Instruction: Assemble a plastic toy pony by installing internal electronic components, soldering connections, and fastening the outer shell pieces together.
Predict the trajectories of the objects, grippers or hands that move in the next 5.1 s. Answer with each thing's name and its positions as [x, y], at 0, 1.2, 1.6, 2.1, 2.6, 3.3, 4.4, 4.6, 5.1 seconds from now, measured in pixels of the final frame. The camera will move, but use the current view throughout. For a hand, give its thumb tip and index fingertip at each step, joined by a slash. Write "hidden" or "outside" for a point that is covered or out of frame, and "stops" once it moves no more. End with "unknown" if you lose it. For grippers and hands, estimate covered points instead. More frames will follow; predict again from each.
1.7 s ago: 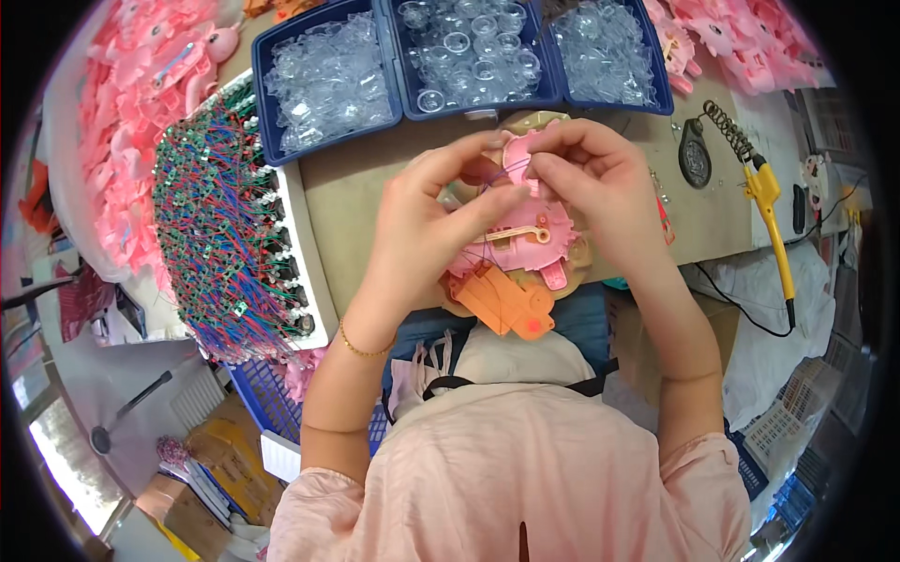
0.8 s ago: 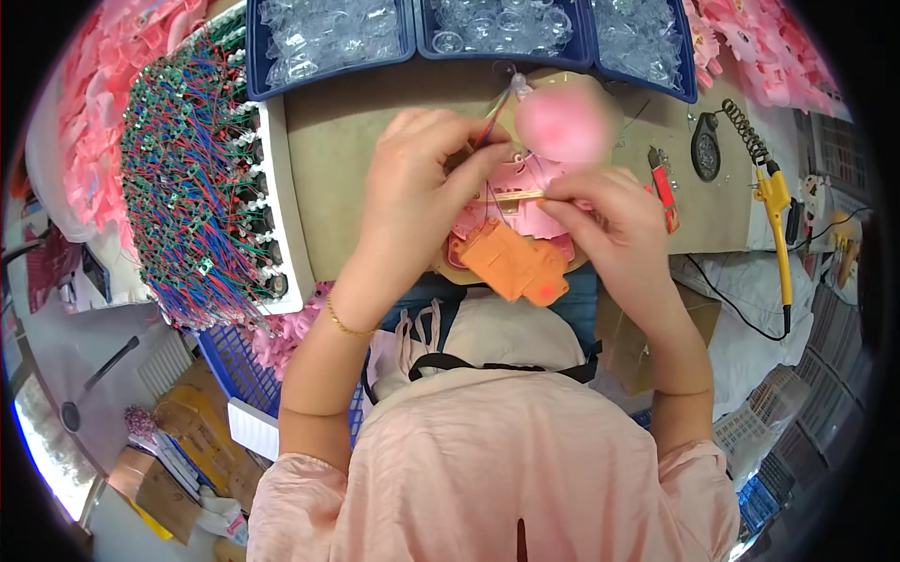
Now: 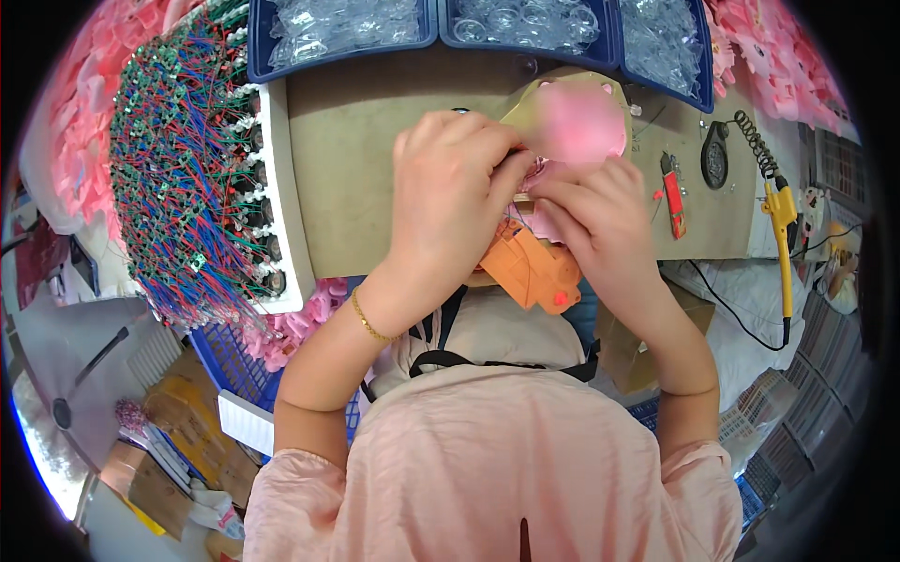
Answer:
orange gearbox module: [532, 268] [527, 218] [527, 212] [562, 199] [552, 206] stops
small round speaker with wires: [460, 111] [460, 111] [460, 111] [460, 111] [460, 121] hidden [590, 148] [567, 144] [568, 143]
left hand: [523, 158]/[514, 146] [449, 245]/[461, 223] [451, 265]/[472, 231] [530, 235]/[555, 187] [459, 165]/[440, 152] [500, 158]/[494, 143] [513, 182]/[507, 163] [526, 190]/[518, 170] [516, 192]/[511, 176]
right hand: [550, 204]/[546, 189] [558, 247]/[554, 184] [565, 259]/[547, 184] [577, 239]/[593, 188] [483, 111]/[472, 123] [600, 139]/[599, 120] [598, 155]/[606, 139] [583, 148]/[582, 131] [586, 171]/[588, 159]

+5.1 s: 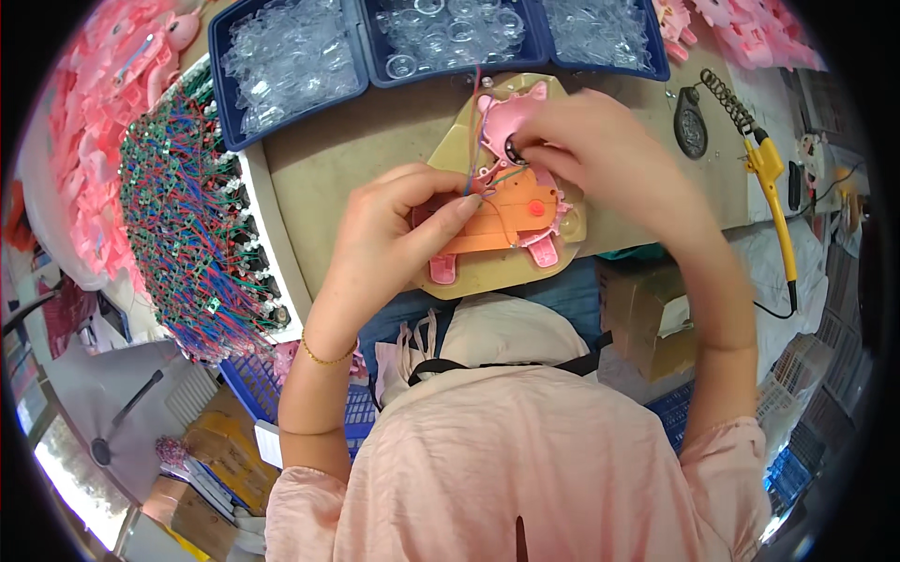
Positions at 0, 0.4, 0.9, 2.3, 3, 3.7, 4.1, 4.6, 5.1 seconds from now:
small round speaker with wires: [516, 148] [522, 146] [522, 146] [522, 146] [522, 146] [522, 146] [517, 169] [523, 163] [523, 163]
pink pony shell half with speaker socket: [506, 185] [506, 185] [506, 185] [506, 185] [506, 185] [505, 186] [498, 213] stops
tan molded holding jig: [503, 200] [503, 200] [503, 200] [503, 200] [503, 200] [501, 195] [492, 223] stops
left hand: [470, 206]/[467, 191] [469, 250]/[485, 217] [524, 245]/[529, 212] [494, 278]/[515, 239] [496, 275]/[514, 237] [403, 225]/[397, 177] [388, 226]/[387, 188] [183, 29]/[175, 21] outside
right hand: [541, 171]/[540, 159] [548, 284]/[548, 250] [597, 227]/[584, 213] [575, 210]/[569, 195] [569, 208]/[568, 192] [578, 190]/[580, 156] [542, 153]/[546, 137] [440, 20]/[437, 16] [445, 50]/[438, 43]

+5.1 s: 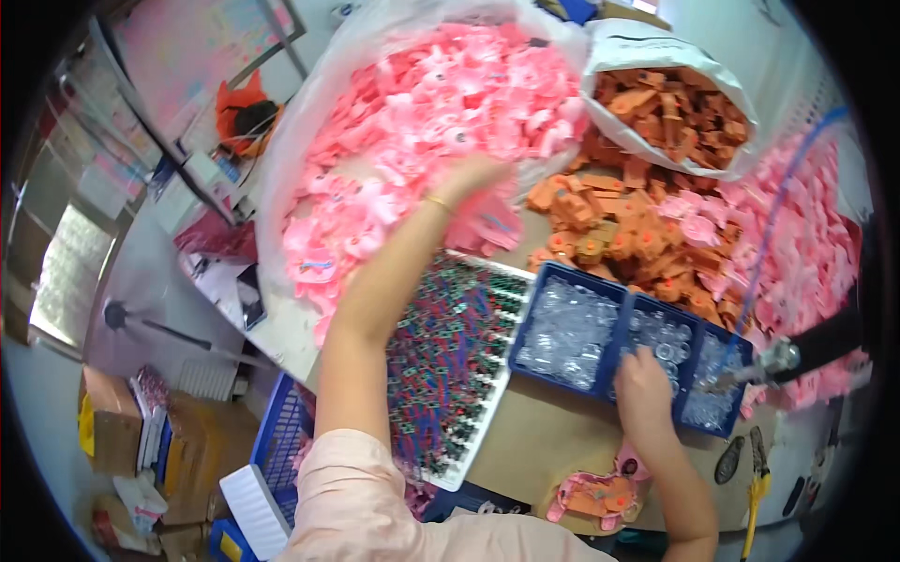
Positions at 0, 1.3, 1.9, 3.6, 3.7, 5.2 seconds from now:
pink pony shell half with legs: hidden [388, 262] [536, 434] [575, 464] [577, 464] [586, 475]
clear plastic dome lens: hidden [646, 508] [629, 499] hidden hidden hidden
left hand: [508, 166]/[503, 166] [379, 241]/[417, 220] [519, 453]/[542, 429] [564, 488]/[565, 462] [566, 493]/[568, 469] [579, 503]/[581, 485]
right hand: [628, 374]/[628, 369] [637, 518]/[647, 500] [621, 512]/[637, 497] [602, 508]/[606, 500] [603, 511]/[607, 503] [590, 505]/[599, 505]

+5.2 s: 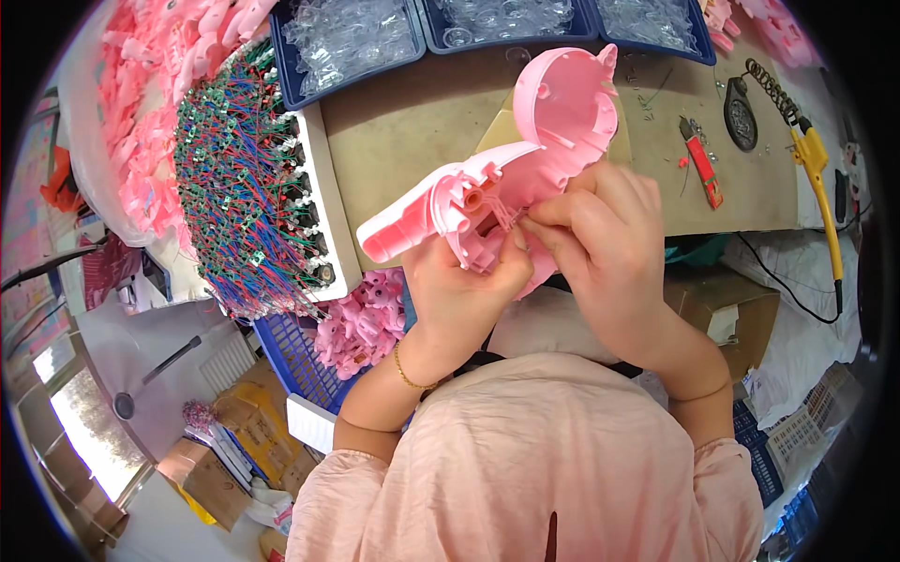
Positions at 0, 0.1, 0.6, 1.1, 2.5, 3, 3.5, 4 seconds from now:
pink pony shell half with legs: [499, 183] [500, 182] [549, 148] [589, 162] [546, 186] [565, 180] [569, 150] [568, 166]
left hand: [519, 234]/[500, 202] [520, 234]/[502, 203] [477, 225]/[489, 171] [526, 221]/[521, 195] [540, 265]/[570, 231] [472, 252]/[472, 221] [546, 229]/[535, 155] [538, 236]/[572, 153]
right hand: [538, 231]/[548, 225] [539, 231]/[546, 225] [712, 79]/[698, 61] [590, 196]/[561, 155] [575, 241]/[512, 171] [600, 230]/[523, 157] [582, 232]/[538, 183] [582, 264]/[574, 282]

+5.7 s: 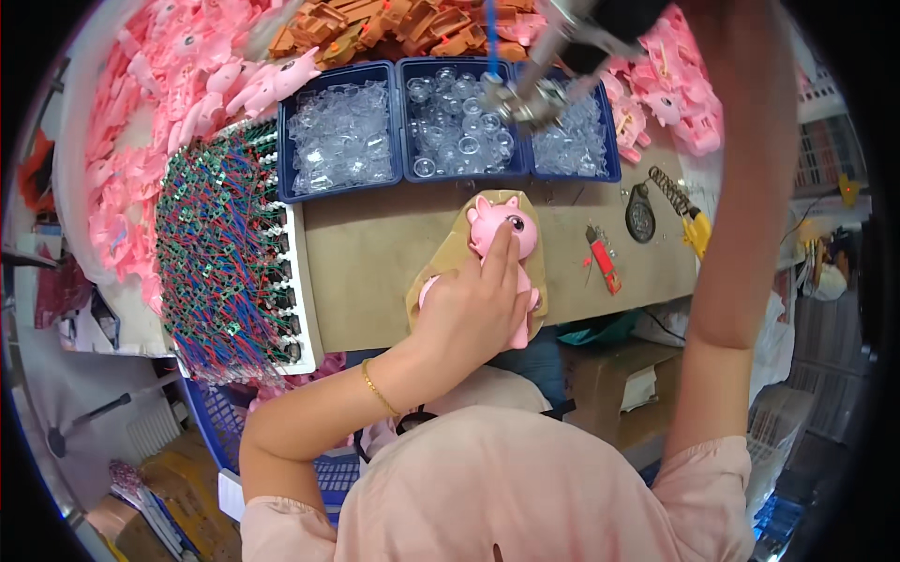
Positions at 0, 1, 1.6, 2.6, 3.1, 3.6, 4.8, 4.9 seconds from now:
black pneumatic screwdriver: [591, 35] [629, 89] [686, 170] [665, 178] [735, 263] [679, 284] [738, 94] [699, 83]
left hand: [520, 295]/[500, 248] [508, 292]/[500, 236] [484, 288]/[500, 234] [483, 286]/[497, 238] [484, 280]/[496, 232] [486, 281]/[504, 236] [356, 208]/[358, 194] [401, 321]/[404, 297]

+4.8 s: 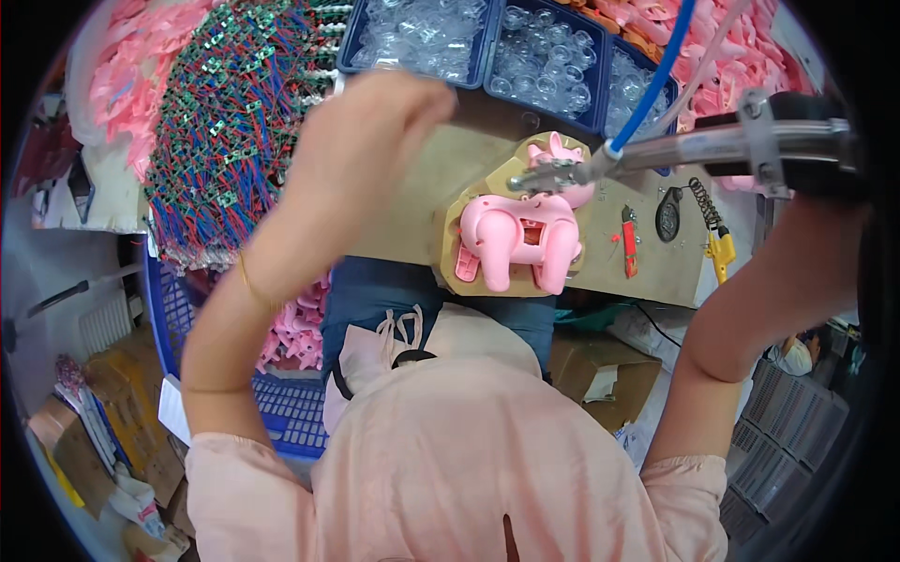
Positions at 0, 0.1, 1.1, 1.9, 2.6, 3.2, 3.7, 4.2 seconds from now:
pink pony shell half with speaker socket: [471, 256] [471, 256] hidden hidden hidden hidden hidden [549, 240]
pink pony shell half with legs: [532, 222] [532, 222] [532, 222] [532, 222] [532, 222] [532, 222] [523, 213] [495, 227]
black pneumatic screwdriver: [787, 145] [761, 120] [752, 187] [783, 82] [668, 67] [581, 74] [581, 74] hidden
small clear plastic insert: hidden hidden hidden hidden [531, 230] [510, 235] hidden hidden
left hand: [428, 93]/[432, 82] [442, 230]/[453, 203] [488, 323]/[493, 298] [478, 283]/[482, 257] [505, 272]/[529, 194] [489, 247]/[513, 210] [498, 257]/[525, 201] [513, 317]/[484, 174]
right hand: [855, 211]/[847, 207] [848, 187]/[837, 182] unknown

